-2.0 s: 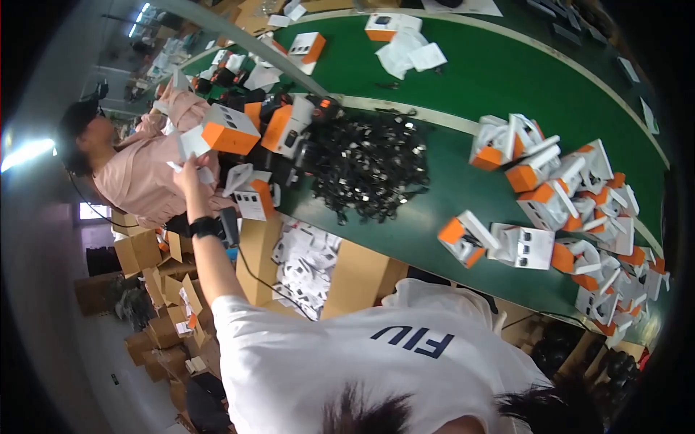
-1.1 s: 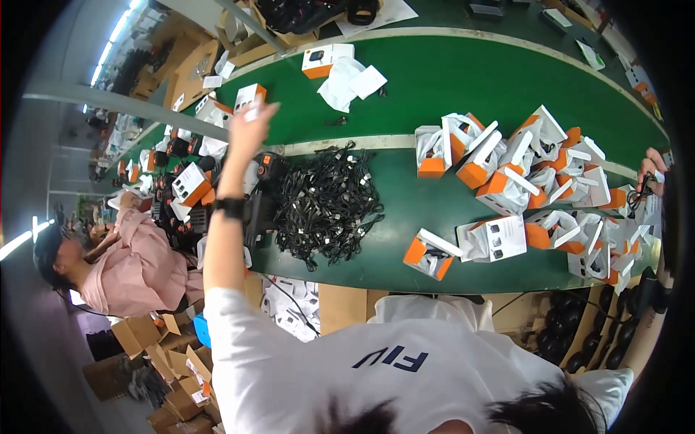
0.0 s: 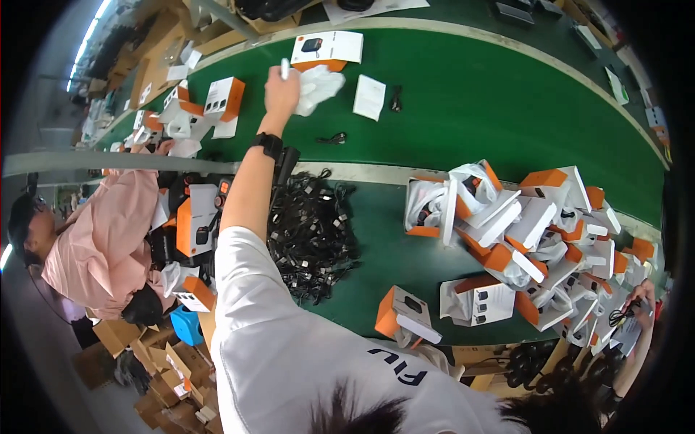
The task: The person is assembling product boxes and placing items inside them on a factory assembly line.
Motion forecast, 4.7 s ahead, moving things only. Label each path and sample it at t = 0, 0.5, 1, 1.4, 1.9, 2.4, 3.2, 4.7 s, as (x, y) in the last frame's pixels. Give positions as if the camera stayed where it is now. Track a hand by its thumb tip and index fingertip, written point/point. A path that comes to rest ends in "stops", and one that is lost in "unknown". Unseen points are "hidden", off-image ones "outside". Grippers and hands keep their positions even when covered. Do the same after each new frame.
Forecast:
white wrapping bag: (317, 89) (386, 101) (306, 129) (228, 346) (187, 315) (151, 282) (163, 238) (163, 238)
white paper leaflet: (369, 97) (387, 120) (334, 120) (216, 332) hidden hidden hidden hidden
white and orange product box: (326, 50) (326, 50) (326, 50) (326, 50) (326, 50) (326, 50) (326, 50) (405, 62)
coiled black cable: (623, 314) (615, 331) (613, 337) (605, 365) (548, 397) (514, 413) (439, 356) (457, 65)
crumpled white leaflets: (627, 334) (617, 349) (614, 356) (609, 380) (561, 409) (522, 430) (453, 382) (472, 80)
left hand: (303, 75)/(294, 74) (395, 107)/(373, 99) (330, 99)/(322, 98) (220, 338)/(221, 332) (236, 367)/(242, 361) (149, 287)/(148, 281) (349, 301)/(361, 282) (411, 79)/(400, 47)
right hand: (640, 276)/(640, 250) (631, 310)/(634, 288) (626, 345)/(633, 324) (614, 362)/(628, 329) (561, 397)/(569, 370) (527, 416)/(530, 398) (448, 362)/(453, 339) (439, 54)/(444, 62)

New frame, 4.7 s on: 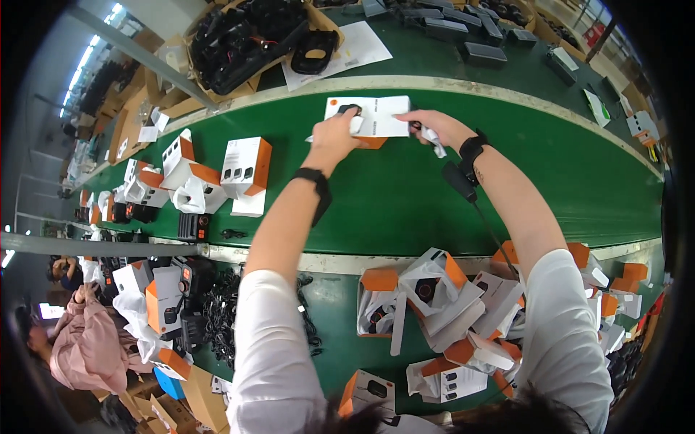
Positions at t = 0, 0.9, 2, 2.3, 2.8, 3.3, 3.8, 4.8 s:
white and orange product box: (367, 119) (245, 181) (225, 240) (220, 245) (213, 253) (115, 323) hidden hidden
coiled black cable: (416, 126) (286, 141) (222, 181) (225, 201) (226, 219) (230, 245) (248, 282) hidden
crumpled white leaflets: (433, 141) (317, 142) (255, 195) (260, 204) (286, 222) (273, 237) (275, 264) (269, 324)
white and orange product box: (247, 166) (247, 166) (184, 207) (175, 229) stops
left hand: (366, 147)/(354, 111) (256, 213)/(220, 193) (223, 271)/(191, 253) (219, 272)/(188, 255) (204, 288)/(183, 268) (130, 343)/(117, 343) (121, 335)/(131, 338) (233, 345)/(238, 337)
right hand: (396, 116)/(401, 124) (264, 150)/(277, 156) (215, 201)/(235, 193) (233, 221)/(243, 213) (251, 241)/(267, 229) (234, 259)/(254, 247) (239, 294)/(256, 285) (243, 315)/(240, 304)

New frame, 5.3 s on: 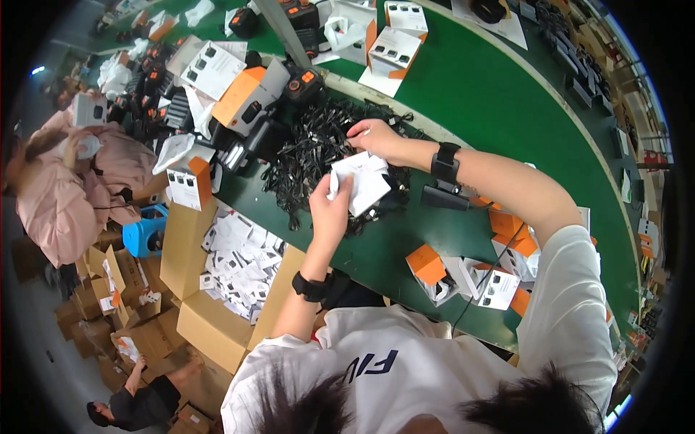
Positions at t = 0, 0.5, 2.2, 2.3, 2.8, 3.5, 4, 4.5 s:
crumpled white leaflets: (362, 181) (371, 192) hidden hidden hidden hidden hidden hidden
open product box with bagged speaker: (350, 33) (350, 33) (469, 12) (533, 27) (578, 91) (569, 85) (551, 113) (537, 136)
white and orange product box: (393, 52) (393, 52) (393, 52) (393, 52) (443, 44) (377, 33) (459, 37) (459, 37)
left hand: (350, 178)/(350, 174) (357, 167)/(362, 166) (411, 92)/(402, 82) (460, 92)/(426, 65) (410, 95)/(403, 55) (359, 60)/(329, 39) (464, 88)/(448, 60) (441, 90)/(435, 80)
right hand: (346, 142)/(348, 138) (341, 134)/(353, 139) (469, 6)/outside (542, 24)/(531, 10) (595, 95)/(590, 86) (582, 90)/(583, 91) (557, 118)/(559, 118) (546, 144)/(545, 138)

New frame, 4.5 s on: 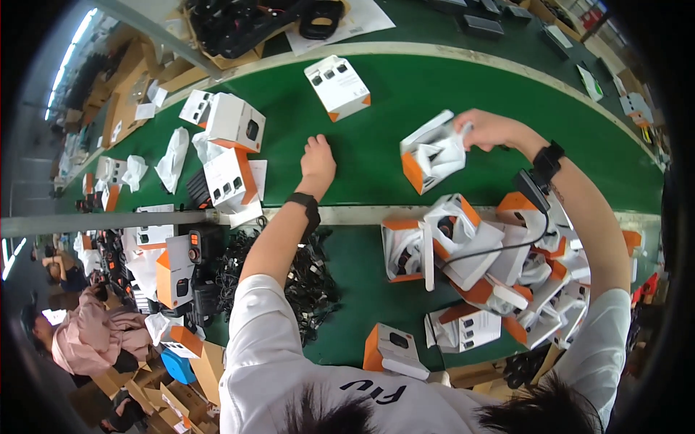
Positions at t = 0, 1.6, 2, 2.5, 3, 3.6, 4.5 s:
open product box with bagged speaker: (434, 155) (359, 272) stops
white and orange product box: (338, 88) (354, 96) (338, 121) (313, 142) (271, 168) (239, 157) (239, 157)
white and orange product box: (236, 123) (273, 114) (268, 113) (204, 110) (149, 168) (145, 192) (182, 150)
white paper leaflet: (257, 177) (257, 177) (257, 177) (257, 177) (257, 177) (257, 177) (258, 155)
left hand: (328, 146)/(316, 140) (282, 129)/(250, 127) (274, 125)/(245, 125) (199, 124)/(175, 140) (140, 187)/(123, 209) (134, 212)/(123, 219) (172, 164)/(153, 176)
right hand: (462, 141)/(457, 135) (361, 114)/(378, 86) (347, 137)/(357, 108) (324, 145)/(342, 135) (282, 164)/(293, 155) (268, 142)/(266, 131) (335, 167)/(337, 155)

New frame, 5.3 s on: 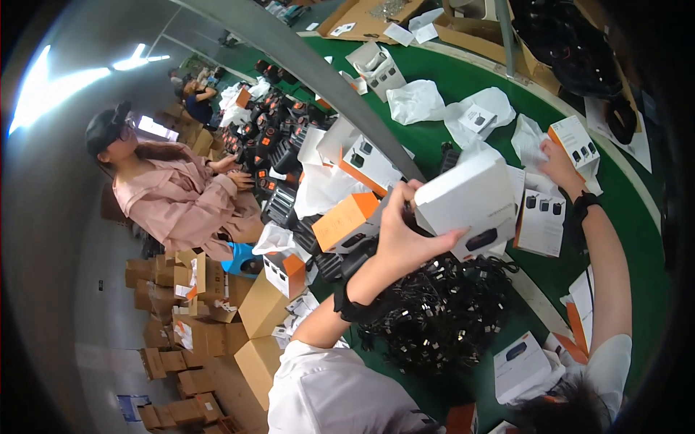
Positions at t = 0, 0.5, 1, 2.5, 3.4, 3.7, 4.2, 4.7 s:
white and orange product box: (549, 233) (549, 233) (549, 233) (549, 233) (549, 233) (549, 233) (560, 258) (564, 255)
white and orange product box: (541, 222) (541, 222) (541, 222) (541, 222) (541, 222) (541, 222) (541, 222) (590, 285)
white and orange product box: (467, 206) (363, 253) (204, 378) (415, 394) stops
white and orange product box: hidden (589, 353) (589, 353) (589, 353) (589, 353) (589, 353) (614, 331) (607, 311)
white wrapping bag: (530, 146) (637, 290) (350, 326) (312, 334) hidden hidden hidden hidden
white wrapping bag: (275, 239) (275, 239) (275, 239) (275, 239) (249, 232) (256, 234) (275, 235) (275, 235)
left hand: (461, 231)/(422, 204) (336, 282)/(296, 255) (189, 398)/(168, 385) (364, 370)/(353, 358) (244, 247)/(240, 257) (313, 243)/(308, 235) (584, 267)/(562, 221) (568, 259)/(548, 216)

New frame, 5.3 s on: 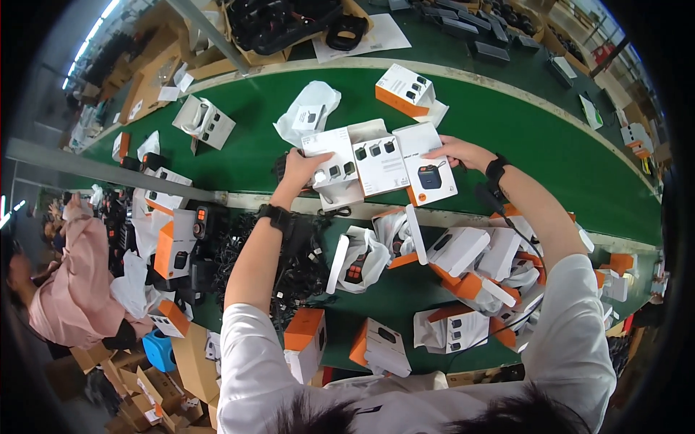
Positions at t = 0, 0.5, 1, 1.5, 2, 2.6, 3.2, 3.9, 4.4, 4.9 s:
white and orange product box: (331, 163) (285, 171) (235, 183) (224, 219) (204, 253) (117, 304) (119, 254) hidden hidden hidden
white and orange product box: (379, 163) (339, 169) (282, 184) (260, 206) (260, 206) (260, 206) (260, 206) (249, 179) (389, 292) (414, 287)
white and orange product box: (426, 163) (387, 163) (327, 164) (296, 192) (326, 195) (340, 181) (336, 193) (421, 166) (495, 344) (467, 357)
left hand: (332, 155)/(314, 153) (283, 159)/(269, 160) (230, 166)/(230, 171) (218, 205)/(211, 214) (189, 240)/(195, 241) (108, 321)/(118, 313) (225, 214)/(204, 202) (257, 206)/(215, 180) (381, 336)/(374, 307) (389, 297)/(395, 290)
right hand: (426, 157)/(425, 149) (392, 158)/(387, 141) (336, 161)/(334, 141) (323, 187)/(297, 158) (354, 189)/(323, 176) (373, 186)/(348, 155) (368, 199)/(341, 170) (439, 138)/(414, 88) (542, 344)/(553, 296) (470, 361)/(491, 324)

